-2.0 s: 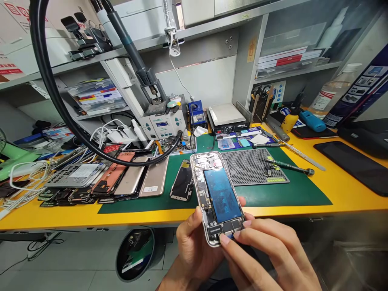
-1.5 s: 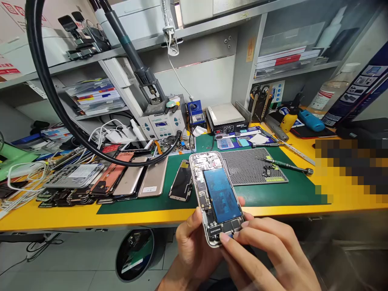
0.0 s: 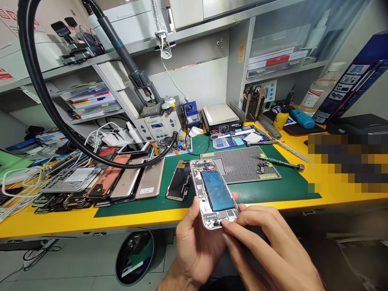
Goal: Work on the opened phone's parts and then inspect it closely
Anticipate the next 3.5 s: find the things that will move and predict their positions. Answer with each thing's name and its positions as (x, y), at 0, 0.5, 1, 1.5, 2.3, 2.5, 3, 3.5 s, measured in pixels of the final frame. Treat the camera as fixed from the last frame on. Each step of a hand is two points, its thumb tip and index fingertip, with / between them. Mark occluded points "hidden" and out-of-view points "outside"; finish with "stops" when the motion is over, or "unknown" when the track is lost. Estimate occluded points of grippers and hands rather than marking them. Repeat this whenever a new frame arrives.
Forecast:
opened phone with blue battery: (213, 192) (214, 193) (215, 194) (216, 195) (214, 209) stops
left hand: (199, 195)/(223, 190) (200, 196)/(223, 191) (201, 197)/(222, 190) (202, 197)/(223, 191) (214, 251)/(234, 202) (215, 253)/(234, 202) (214, 249)/(233, 202) (211, 244)/(232, 201)
right hand: (237, 236)/(225, 225) (235, 234)/(222, 218) (237, 235)/(224, 221) (241, 235)/(226, 223) (254, 263)/(240, 262) (251, 267)/(238, 259) (248, 255)/(237, 260) (249, 253)/(236, 255)

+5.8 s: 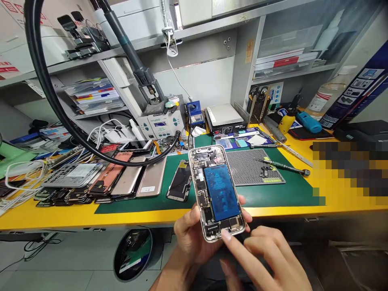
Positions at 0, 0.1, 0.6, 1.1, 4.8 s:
opened phone with blue battery: (216, 192) (218, 192) (220, 190) (222, 190) (222, 186)
left hand: (200, 208)/(242, 200) (202, 208)/(242, 199) (203, 203)/(243, 197) (204, 201)/(246, 199) (206, 192)/(231, 187)
right hand: (232, 250)/(222, 234) (232, 248)/(222, 230) (240, 248)/(221, 237) (241, 248)/(222, 237) unknown

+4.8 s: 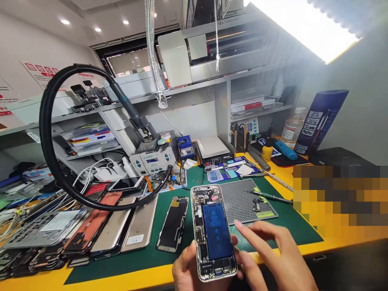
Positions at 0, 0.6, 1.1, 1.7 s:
opened phone with blue battery: (213, 231) (215, 233) (218, 240) (209, 224)
left hand: (197, 241)/(221, 232) (197, 241)/(213, 218) (202, 249)/(227, 237) (194, 230)/(217, 222)

